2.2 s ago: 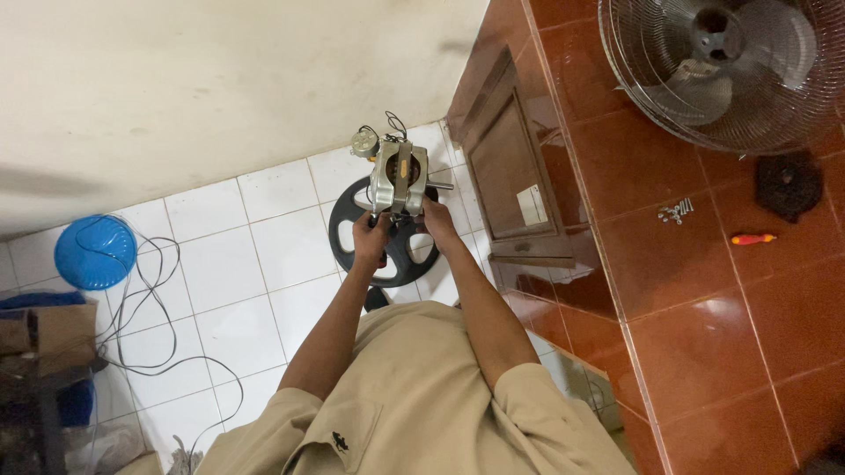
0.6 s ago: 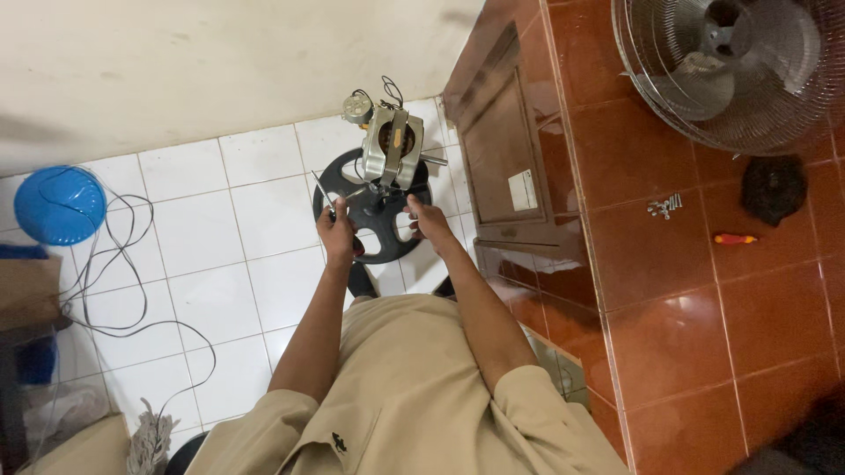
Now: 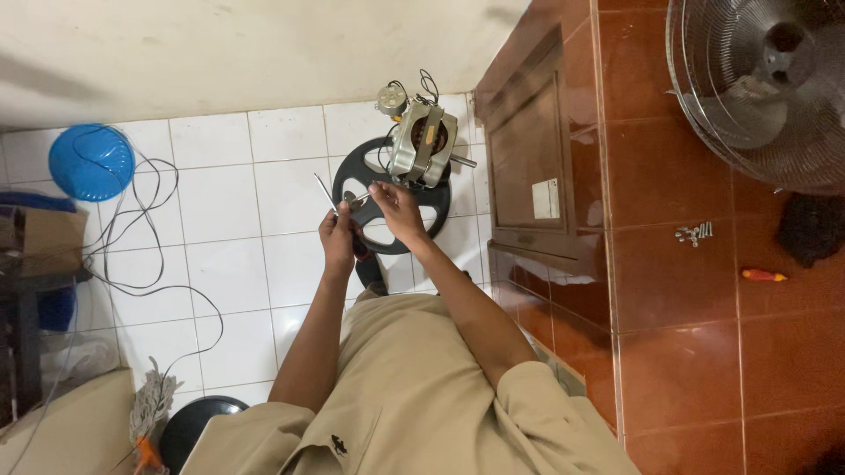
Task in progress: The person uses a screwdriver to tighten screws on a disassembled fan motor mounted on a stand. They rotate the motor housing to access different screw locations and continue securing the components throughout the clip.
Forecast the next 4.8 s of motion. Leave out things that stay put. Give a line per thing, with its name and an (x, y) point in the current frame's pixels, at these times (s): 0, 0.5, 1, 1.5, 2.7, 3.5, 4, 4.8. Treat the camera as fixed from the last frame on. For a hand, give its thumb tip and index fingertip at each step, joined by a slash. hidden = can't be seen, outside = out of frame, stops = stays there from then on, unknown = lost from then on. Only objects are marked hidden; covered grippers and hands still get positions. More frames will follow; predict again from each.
red and black screwdriver: (339, 216) (346, 213) (351, 207) (343, 214) (368, 209) (425, 219) (459, 236) (517, 238)
metal knob bolt: (354, 201) (360, 192) (359, 189) (357, 209) (385, 198) (447, 213) (486, 234) (549, 240)
left hand: (344, 202)/(356, 208) (348, 197)/(359, 209) (342, 193)/(366, 202) (345, 203)/(360, 201) (379, 196)/(386, 208) (441, 211)/(445, 220) (480, 230)/(476, 243) (537, 235)/(533, 237)
right hand: (372, 187)/(371, 188) (353, 191)/(363, 186) (351, 196)/(367, 181) (348, 223)/(362, 189) (392, 198)/(394, 182) (455, 210)/(455, 198) (502, 238)/(504, 224) (576, 248)/(575, 228)

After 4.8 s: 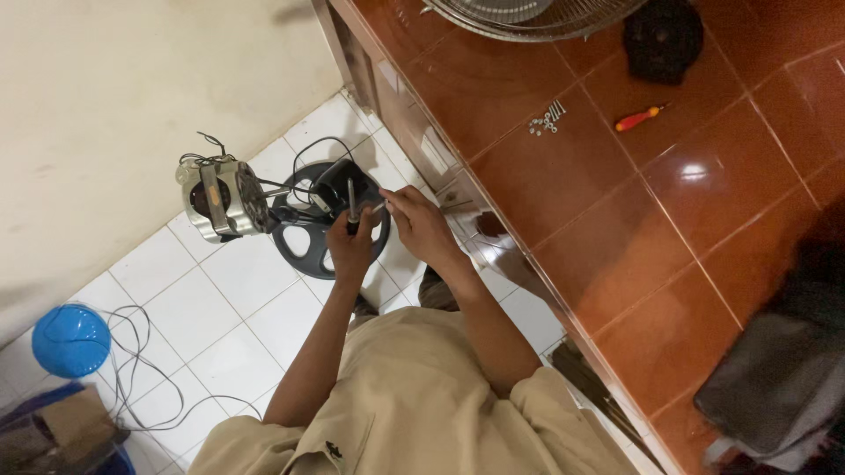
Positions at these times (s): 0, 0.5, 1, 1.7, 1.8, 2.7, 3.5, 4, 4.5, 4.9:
red and black screwdriver: (353, 224) (359, 229) (362, 226) (327, 216) (320, 215) (354, 211) (478, 150) (502, 136) (523, 120) (531, 106)
metal knob bolt: (374, 211) (368, 215) (364, 211) (340, 193) (337, 193) (382, 200) (486, 156) (499, 147) (511, 137) (520, 130)
left hand: (367, 211)/(371, 213) (367, 210)/(370, 213) (368, 205)/(375, 210) (335, 196)/(339, 198) (328, 195)/(334, 198) (369, 197)/(375, 204) (497, 133)/(497, 148) (520, 124)/(518, 135) (542, 108)/(529, 127) (553, 97)/(539, 119)
right hand: (391, 208)/(381, 190) (385, 195)/(379, 184) (380, 193)/(390, 194) (338, 181)/(372, 192) (329, 184)/(361, 194) (384, 194)/(385, 183) (532, 131)/(530, 107) (539, 137)/(546, 121) (567, 114)/(565, 119) (569, 121)/(572, 109)

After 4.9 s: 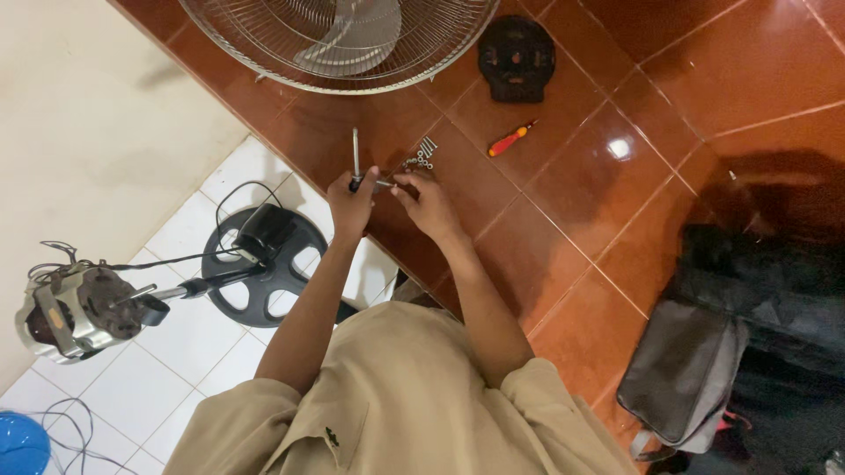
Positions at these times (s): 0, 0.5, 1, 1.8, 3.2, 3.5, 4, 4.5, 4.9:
metal fan motor: (82, 311) (82, 311) (82, 311) (82, 311) (82, 311) (82, 311) (82, 311) (82, 311) (111, 294)
red and black screwdriver: (355, 179) (381, 172) (322, 210) (167, 305) (123, 318) (128, 297) (145, 270) (124, 250) (130, 247)
metal knob bolt: (382, 182) (401, 167) (377, 153) stops
left hand: (375, 168)/(369, 189) (395, 171)/(397, 158) (337, 201)/(339, 201) (169, 302)/(169, 292) (87, 350)/(65, 348) (83, 348)/(45, 362) (33, 375)/(46, 363) outside/(13, 348) outside/(34, 315)
right hand: (395, 190)/(397, 176) (401, 184)/(402, 177) (382, 183)/(390, 182) (195, 311)/(181, 303) (120, 332)/(121, 326) (118, 311)/(123, 304) (125, 281)/(138, 277) (97, 266)/(116, 261) (119, 265)/(131, 264)

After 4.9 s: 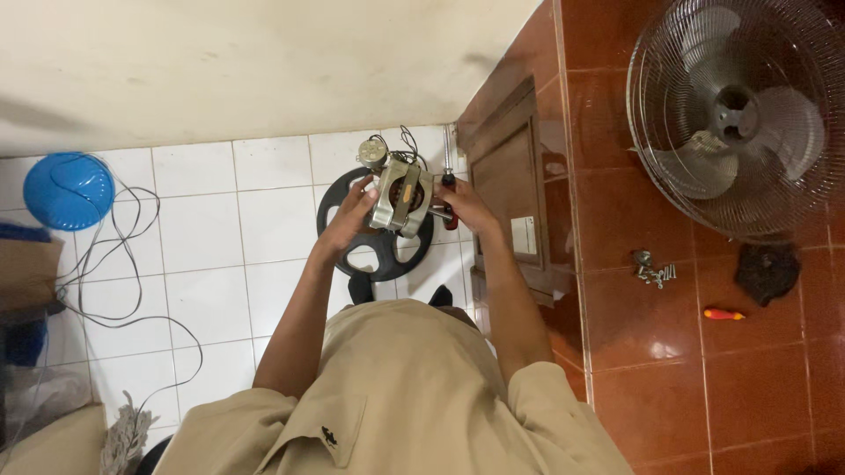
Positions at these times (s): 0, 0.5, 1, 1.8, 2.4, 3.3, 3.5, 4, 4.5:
metal fan motor: (403, 197) (404, 197) (397, 190) (399, 177) (446, 207) (450, 251) (441, 256) (441, 236) (472, 244)
red and black screwdriver: (448, 179) (442, 175) (431, 175) (440, 160) (488, 200) (505, 266) (497, 274) (485, 277) (542, 274)
left hand: (372, 189)/(370, 175) (385, 190)/(381, 175) (377, 178)/(381, 169) (372, 163)/(388, 163) (430, 191)/(435, 181) (448, 265)/(451, 230) (438, 272)/(446, 234) (441, 242)/(452, 231) (472, 256)/(492, 236)
right hand: (434, 186)/(430, 189) (436, 183)/(431, 185) (422, 181)/(414, 182) (435, 165)/(423, 172) (487, 193)/(467, 201) (510, 248)/(494, 268) (510, 259)/(493, 277) (472, 266)/(470, 264) (535, 263)/(522, 266)

